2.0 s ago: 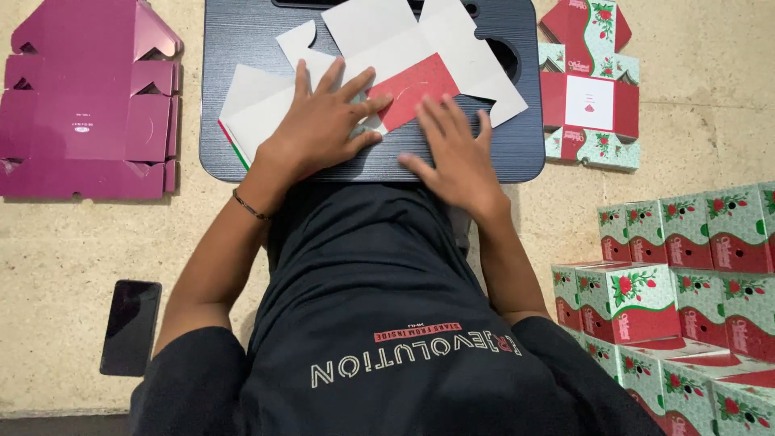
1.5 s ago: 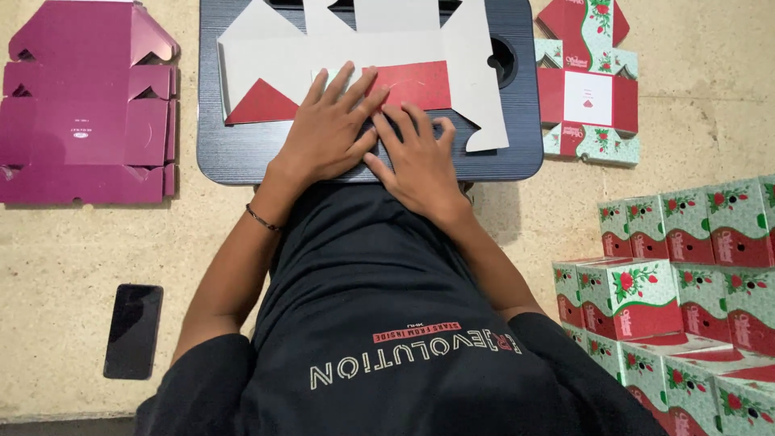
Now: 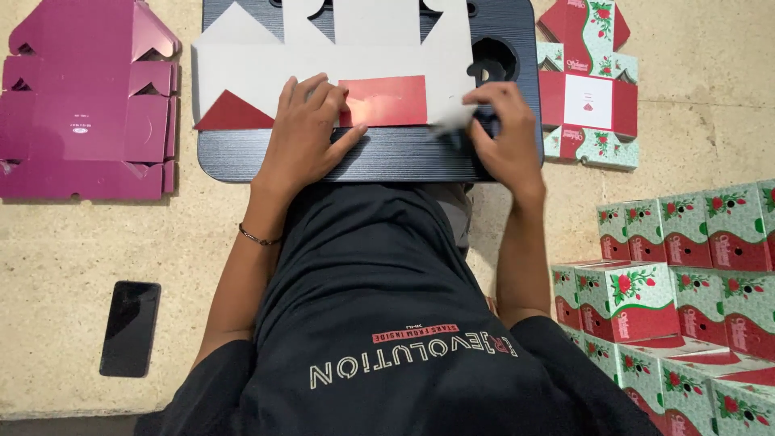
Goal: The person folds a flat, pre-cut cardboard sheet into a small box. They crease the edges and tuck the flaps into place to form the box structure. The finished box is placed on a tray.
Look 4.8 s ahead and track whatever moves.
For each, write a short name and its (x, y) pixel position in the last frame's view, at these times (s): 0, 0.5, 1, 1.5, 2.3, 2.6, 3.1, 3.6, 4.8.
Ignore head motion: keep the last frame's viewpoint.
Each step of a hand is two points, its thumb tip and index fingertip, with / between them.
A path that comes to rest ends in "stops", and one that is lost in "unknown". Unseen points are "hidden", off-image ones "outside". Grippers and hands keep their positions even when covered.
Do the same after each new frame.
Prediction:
red and mint floral cardboard box blank: (339, 70) (296, 68) (295, 72) (291, 70) (286, 72) (288, 71) (288, 72) (288, 71) (350, 56)
left hand: (365, 127)/(343, 106) (400, 147)/(400, 94) (399, 158)/(406, 104) (395, 153)/(396, 102) (392, 152)/(392, 102) (393, 150)/(393, 101) (392, 151)/(392, 102) (391, 149)/(392, 102) (350, 120)/(362, 115)
right hand: (464, 118)/(469, 102) (440, 113)/(440, 93) (423, 102)/(437, 98) (403, 131)/(394, 117) (418, 140)/(406, 117) (402, 144)/(394, 117) (403, 141)/(396, 113) (398, 144)/(392, 116) (403, 142)/(405, 121)

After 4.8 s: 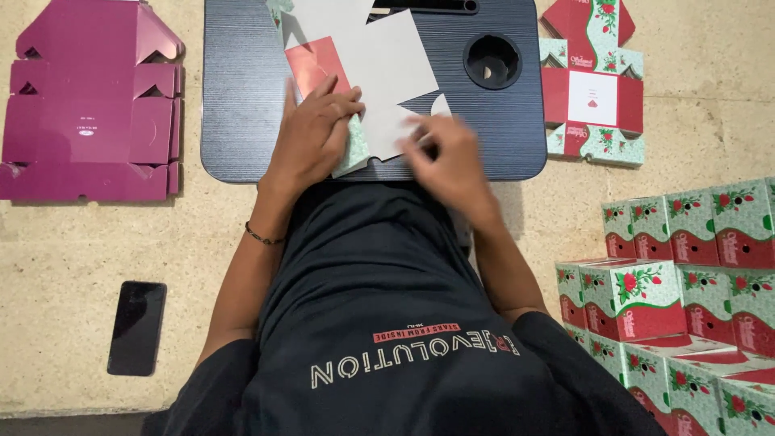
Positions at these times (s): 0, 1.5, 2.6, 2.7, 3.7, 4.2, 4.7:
red and mint floral cardboard box blank: (351, 55) (413, 52) (412, 50) (410, 50) (429, 61) (434, 61) (439, 62)
left hand: (351, 119)/(363, 114) (374, 147)/(362, 97) (380, 154)/(362, 95) (381, 154)/(363, 95) (350, 168)/(374, 99) (352, 163)/(381, 100) (385, 171)/(388, 101)
right hand: (405, 140)/(407, 119) (407, 176)/(392, 168) (412, 163)/(395, 151) (415, 152)/(398, 138) (468, 97)/(490, 69) (466, 95)/(480, 92) (469, 91)/(484, 86)

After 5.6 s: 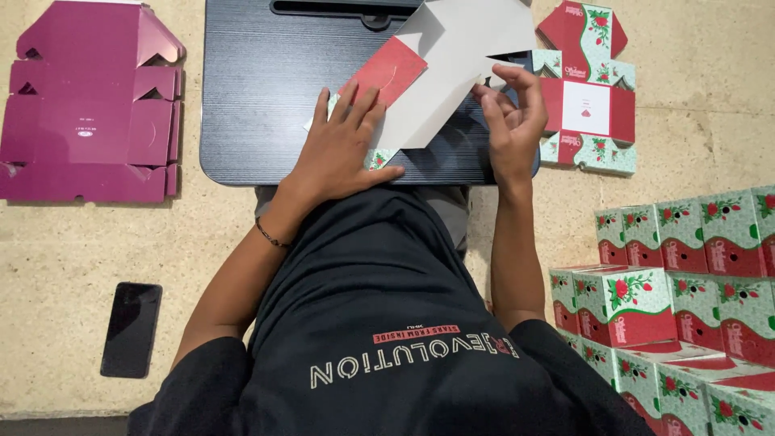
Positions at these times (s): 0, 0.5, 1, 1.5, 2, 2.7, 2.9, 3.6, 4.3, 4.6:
left hand: (402, 173)/(383, 105) (401, 172)/(387, 109) (401, 171)/(387, 110) (400, 163)/(391, 112) (385, 150)/(386, 114) (383, 150)/(383, 117) (383, 149)/(382, 117) (383, 151)/(384, 114) (379, 158)/(382, 127) (378, 159)/(384, 128)
right hand: (486, 94)/(498, 73) (460, 104)/(476, 65) (459, 103)/(469, 68) (455, 100)/(472, 56) (400, 126)/(418, 86) (394, 135)/(416, 88) (395, 132)/(416, 89) (398, 131)/(416, 90) (402, 127)/(416, 95) (403, 127)/(431, 74)

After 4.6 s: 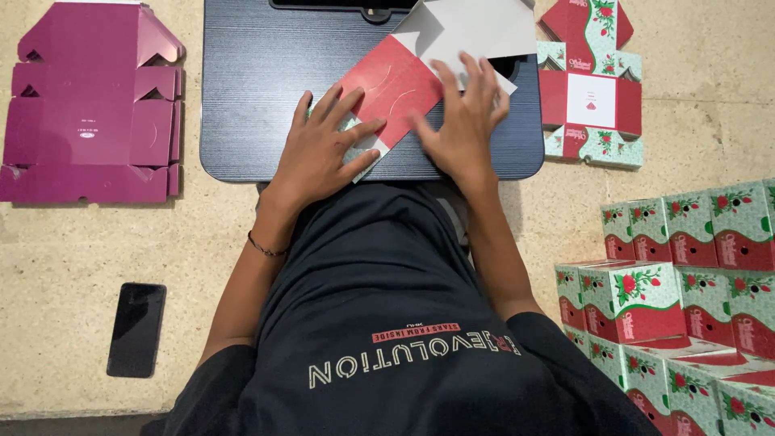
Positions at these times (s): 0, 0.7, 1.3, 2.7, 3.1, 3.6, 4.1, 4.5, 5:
red and mint floral cardboard box blank: (431, 69) (429, 68) (429, 69) (387, 113) stops
left hand: (378, 154)/(383, 122) (378, 152)/(383, 122) (377, 152)/(383, 123) (380, 140)/(376, 82) (387, 147)/(393, 94) (384, 126)/(366, 114) (389, 139)/(395, 108) stops
right hand: (403, 120)/(431, 66) (418, 102)/(443, 64) (415, 106)/(442, 62) (427, 121)/(434, 98) (430, 129)/(437, 88) (418, 134)/(434, 88) stops

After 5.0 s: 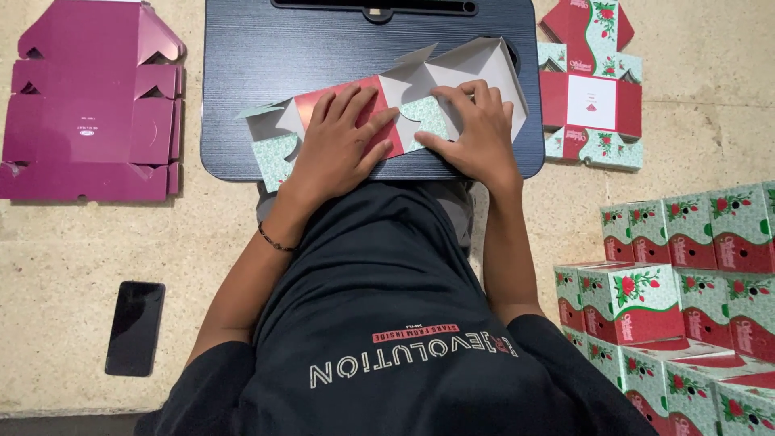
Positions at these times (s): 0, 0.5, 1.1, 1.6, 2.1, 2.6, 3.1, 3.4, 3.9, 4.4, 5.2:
red and mint floral cardboard box blank: (389, 114) (389, 115) (388, 114) (387, 112) (369, 116) (366, 105) (362, 104) stops
left hand: (390, 143)/(394, 110) (390, 144)/(394, 110) (391, 143)/(394, 110) (389, 144)/(400, 107) (360, 151)/(371, 121) (423, 138)/(432, 94) (422, 137)/(436, 104) (418, 140)/(432, 106) stops
right hand: (416, 135)/(431, 94) (421, 131)/(432, 94) (416, 137)/(430, 94) (433, 127)/(443, 89) (491, 165)/(480, 146) (466, 107)/(488, 90) (439, 116)/(492, 63) (479, 105)/(513, 62) (473, 111)/(528, 59) (473, 109)/(519, 60) (436, 116)/(476, 65)

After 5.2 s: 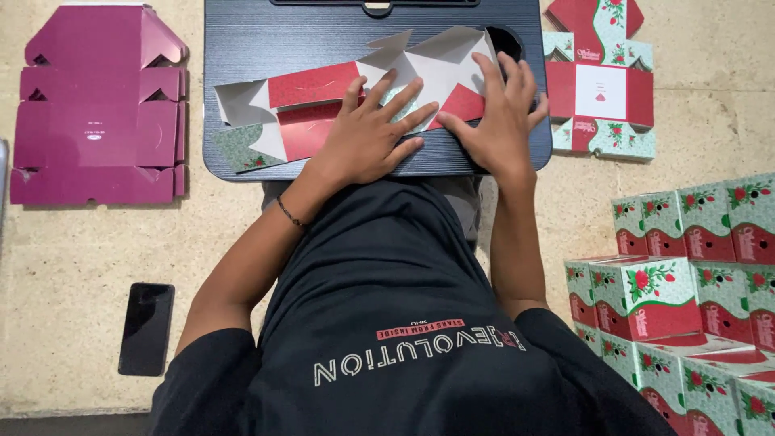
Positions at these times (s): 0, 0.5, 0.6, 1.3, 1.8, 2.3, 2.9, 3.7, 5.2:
left hand: (422, 142)/(435, 104) (246, 179)/(255, 182) (200, 181)/(202, 187) (291, 316)/(288, 296) (294, 292)/(296, 268) (293, 284)/(292, 267) (293, 289)/(292, 258) (252, 236)/(264, 231) (204, 106)/(225, 107)
right hand: (439, 112)/(479, 58) (604, 82)/(604, 72) (595, 100)/(586, 98) (474, 236)/(476, 242) (474, 226)/(476, 227) (484, 229)/(488, 215) (501, 219)/(501, 216) (504, 176)/(497, 192) (549, 86)/(536, 95)

